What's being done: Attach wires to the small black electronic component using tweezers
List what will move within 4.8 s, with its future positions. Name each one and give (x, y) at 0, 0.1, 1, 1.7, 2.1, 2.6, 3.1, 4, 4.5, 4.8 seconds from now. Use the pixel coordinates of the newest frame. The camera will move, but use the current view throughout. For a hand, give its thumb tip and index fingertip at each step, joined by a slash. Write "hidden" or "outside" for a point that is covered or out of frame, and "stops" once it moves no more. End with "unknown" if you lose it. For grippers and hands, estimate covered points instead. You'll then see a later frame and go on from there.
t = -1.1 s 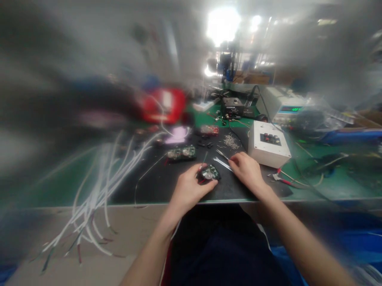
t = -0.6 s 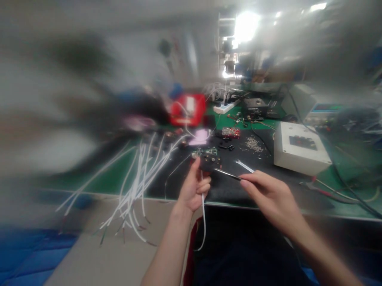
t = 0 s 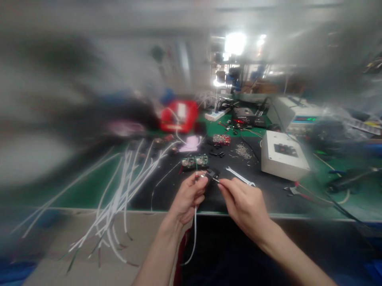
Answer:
small black electronic component: (208, 176) (210, 176) (213, 178) (215, 177) (215, 179) (211, 176) (205, 175) (232, 201) (255, 196) (256, 202)
white cable with red and green leads: (195, 225) (195, 226) (198, 219) (199, 218) (199, 218) (200, 219) (199, 218) (211, 205) (222, 210) (229, 213)
dark metal tweezers: (217, 181) (217, 180) (221, 183) (226, 183) (221, 183) (222, 184) (238, 174) (254, 178) stops
left hand: (207, 179)/(207, 177) (209, 180)/(208, 177) (213, 182)/(212, 172) (215, 182)/(212, 170) (217, 185)/(210, 169) (212, 179)/(205, 172) (204, 174)/(199, 171) (233, 198)/(221, 191) (236, 209)/(225, 190) unknown
right hand: (223, 192)/(219, 186) (222, 187)/(221, 190) (226, 187)/(223, 190) (228, 189)/(226, 186) (228, 187)/(225, 193) (228, 188)/(225, 192) (246, 182)/(243, 183) (245, 195)/(226, 185) (270, 196)/(245, 189) (271, 200)/(251, 192)

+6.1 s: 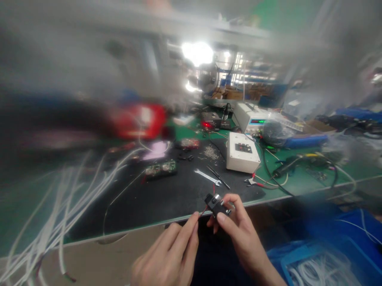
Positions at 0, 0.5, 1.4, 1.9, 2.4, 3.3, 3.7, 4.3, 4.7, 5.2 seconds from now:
small black electronic component: (217, 207) (213, 222) (212, 232) (216, 231) (217, 244) (214, 249) (176, 255) (157, 244) (149, 245) (138, 246)
white cable with red and green leads: (200, 214) (195, 231) (189, 247) (137, 280) (154, 282) (183, 284) outside (170, 277) outside outside
silver wrench: (208, 177) (208, 177) (208, 177) (208, 177) (208, 177) (208, 177) (208, 177) (208, 177) (209, 184) (218, 203)
left hand: (195, 234)/(197, 213) (193, 236)/(196, 220) (191, 251)/(197, 242) (196, 250)/(202, 233) (195, 262)/(202, 250) (195, 274)/(199, 256) outside/(176, 231) (159, 263)/(147, 233) (154, 265)/(137, 237) (138, 263)/(138, 236)
right hand: (222, 215)/(223, 205) (213, 236)/(214, 206) (211, 248)/(215, 213) (214, 244)/(217, 223) (213, 258)/(218, 231) (214, 268)/(215, 236) (208, 217)/(208, 196) (212, 182)/(214, 183) (212, 188)/(217, 190) (224, 209)/(222, 200)

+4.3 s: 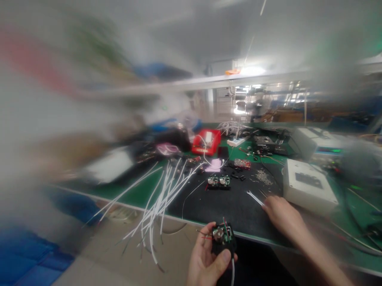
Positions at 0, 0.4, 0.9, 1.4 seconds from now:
small black electronic component: (223, 237) (218, 234) (211, 231) (217, 237)
white cable with red and green leads: (233, 270) (225, 278) (223, 274) (232, 281)
silver wrench: (258, 201) (262, 207) (276, 225) outside
left hand: (229, 249)/(212, 227) (224, 249)/(208, 225) (214, 242)/(208, 225) (219, 247)/(212, 226)
right hand: (266, 206)/(268, 208) (266, 212)/(272, 217) (287, 233)/(281, 226) (296, 250)/(299, 245)

